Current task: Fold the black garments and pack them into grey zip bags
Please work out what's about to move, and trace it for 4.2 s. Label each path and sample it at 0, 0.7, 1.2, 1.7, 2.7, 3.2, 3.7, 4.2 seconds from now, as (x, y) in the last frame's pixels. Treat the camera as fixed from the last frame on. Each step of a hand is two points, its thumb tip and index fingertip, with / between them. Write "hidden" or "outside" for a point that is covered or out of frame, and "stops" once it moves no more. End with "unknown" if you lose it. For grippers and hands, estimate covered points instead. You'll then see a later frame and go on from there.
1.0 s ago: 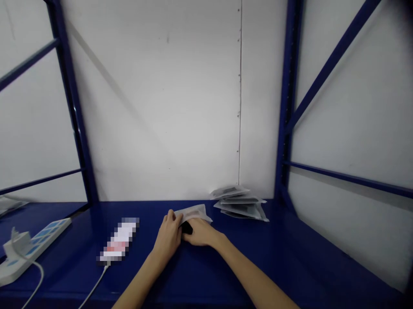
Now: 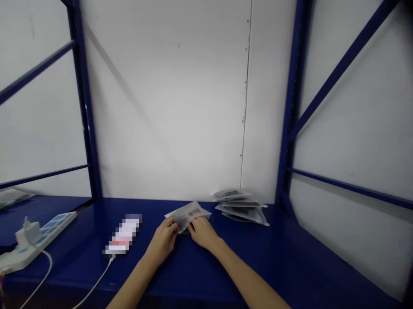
grey translucent zip bag: (188, 215) (190, 217) (175, 219) (175, 216) (153, 208) stops
black garment: (187, 220) (191, 219) (176, 218) (177, 216) hidden hidden hidden hidden
grey translucent zip bag: (230, 194) (230, 194) (230, 194) (230, 194) (200, 204) (188, 214) (181, 214) (189, 211)
black garment: hidden hidden hidden hidden (200, 205) (187, 215) (183, 214) (188, 212)
left hand: (175, 231)/(180, 234) (173, 229)/(178, 235) (150, 226)/(156, 225) (170, 226)/(182, 218) (181, 220)/(188, 209) (178, 220)/(184, 221) (191, 227)/(194, 222) (175, 217)/(179, 218)
right hand: (188, 224)/(186, 222) (178, 235)/(176, 234) (190, 223)/(190, 227) (196, 219)/(192, 221) (208, 207)/(202, 209) (199, 222)/(197, 217) (195, 221)/(192, 224) (202, 213)/(200, 217)

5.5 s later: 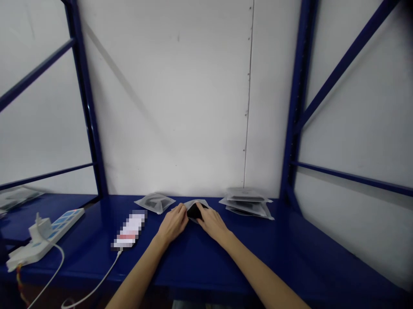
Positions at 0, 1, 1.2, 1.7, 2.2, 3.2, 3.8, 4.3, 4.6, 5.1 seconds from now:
black garment: (194, 211) (217, 242) (219, 236) (209, 243) (205, 235) (211, 247) (212, 250) (215, 251) (217, 252) (217, 246)
left hand: (186, 213)/(188, 215) (212, 239)/(214, 224) (221, 240)/(220, 237) (194, 251)/(193, 232) (169, 237)/(173, 220) (192, 237)/(203, 225) (195, 217)/(196, 212) (185, 234)/(199, 237) (187, 247)/(197, 243) (184, 239)/(186, 241)
right hand: (199, 219)/(195, 205) (234, 232)/(220, 222) (232, 227)/(224, 218) (224, 243)/(221, 235) (237, 235)/(235, 228) (242, 233)/(235, 222) (227, 215)/(227, 213) (244, 231)/(240, 233) (258, 256)/(250, 247) (255, 237)/(255, 244)

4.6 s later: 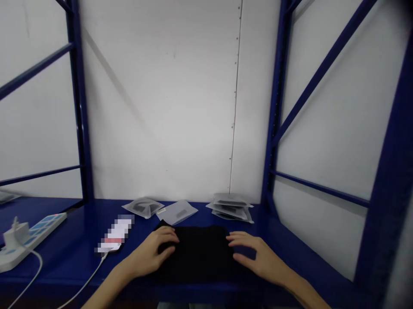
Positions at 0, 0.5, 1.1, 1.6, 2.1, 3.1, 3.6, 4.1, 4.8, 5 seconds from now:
grey translucent zip bag: (177, 212) (177, 212) (177, 212) (177, 212) (177, 212) (177, 212) (177, 212) (180, 218) (187, 222) (186, 222)
black garment: (199, 252) (199, 247) (186, 243) (199, 239) (193, 243) (201, 242) (206, 237) (207, 236) (173, 248) (176, 243)
left hand: (171, 249)/(181, 244) (169, 241)/(171, 244) (160, 244)/(159, 232) (181, 239)/(191, 224) (182, 240)/(178, 229) (189, 255)/(201, 248) (188, 224)/(192, 217) (171, 228)/(172, 232) (175, 235)/(176, 237) (174, 235)/(173, 238)
right hand: (234, 255)/(229, 247) (234, 238)/(234, 245) (210, 233)/(205, 225) (197, 245)/(190, 238) (201, 243)/(197, 240) (221, 258)/(211, 231) (221, 247)/(205, 227) (223, 246)/(206, 227) (190, 248)/(169, 234) (196, 256)/(170, 238)

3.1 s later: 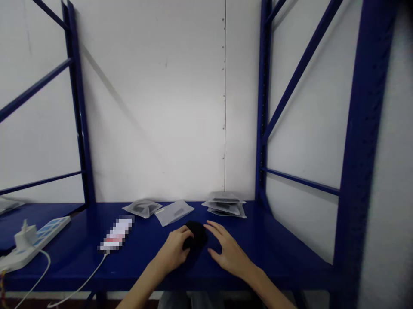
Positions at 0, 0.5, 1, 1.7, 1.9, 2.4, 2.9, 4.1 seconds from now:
grey translucent zip bag: (174, 212) (174, 211) (178, 217) (185, 220) (184, 220) (182, 218) (187, 217) (181, 214)
black garment: (196, 236) (201, 232) (202, 231) (170, 242) (173, 238) (176, 239) (180, 228) (180, 219)
left hand: (185, 248)/(195, 241) (184, 221)/(188, 214) (169, 226)/(170, 230) (172, 231)/(173, 233) (171, 231)/(171, 234) (170, 221)/(172, 227) (166, 231)/(171, 231) (173, 224)/(178, 225)
right hand: (213, 249)/(204, 225) (215, 240)/(200, 223) (217, 239)/(201, 223) (186, 242)/(166, 230) (192, 249)/(167, 233) (192, 246)/(171, 232) (191, 231)/(183, 220) (177, 222)/(173, 220)

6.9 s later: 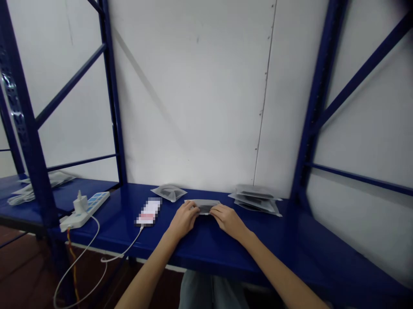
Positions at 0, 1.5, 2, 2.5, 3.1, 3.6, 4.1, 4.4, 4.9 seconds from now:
grey translucent zip bag: (203, 207) (202, 207) (200, 206) (183, 177) (174, 187) stops
black garment: (204, 209) (203, 209) (200, 206) (184, 177) hidden hidden hidden hidden hidden
grey translucent zip bag: (256, 191) (256, 191) (256, 191) (254, 189) (226, 193) (205, 198) (208, 199) (201, 199) (201, 199)
left hand: (196, 213)/(201, 213) (191, 214)/(198, 215) (186, 212)/(193, 207) (178, 186)/(184, 182) (197, 200)/(202, 192) (191, 205)/(200, 201) (195, 205)/(205, 200) (210, 212)/(213, 211) (208, 212)/(213, 212)
right hand: (213, 213)/(208, 214) (206, 215)/(204, 219) (215, 211)/(209, 211) (252, 195)/(245, 190) (232, 198)/(226, 196) (222, 206)/(218, 202) (218, 206)/(215, 205) (214, 209)/(212, 213) (215, 209)/(212, 212)

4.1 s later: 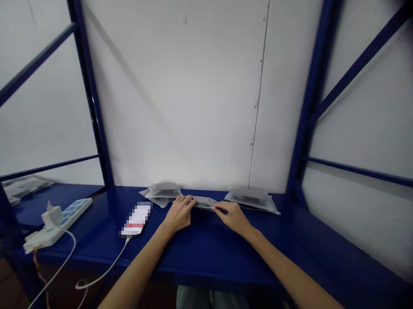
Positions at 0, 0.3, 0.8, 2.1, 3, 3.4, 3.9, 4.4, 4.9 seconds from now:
black garment: hidden hidden hidden (202, 210) (228, 235) (227, 234) (210, 225) (210, 234) (216, 232)
left hand: (188, 209)/(199, 203) (205, 216)/(208, 214) (203, 216)/(208, 215) (191, 206)/(194, 207) (185, 205)/(188, 203) (237, 243)/(233, 225) (192, 226)/(191, 210) (173, 222)/(171, 202) (174, 229)/(176, 228)
right hand: (214, 208)/(210, 208) (209, 212)/(207, 216) (210, 213)/(207, 216) (214, 213)/(208, 212) (252, 237)/(236, 230) (237, 249)/(233, 241) (233, 244)/(228, 230) (251, 246)/(247, 237) (260, 241)/(257, 236)

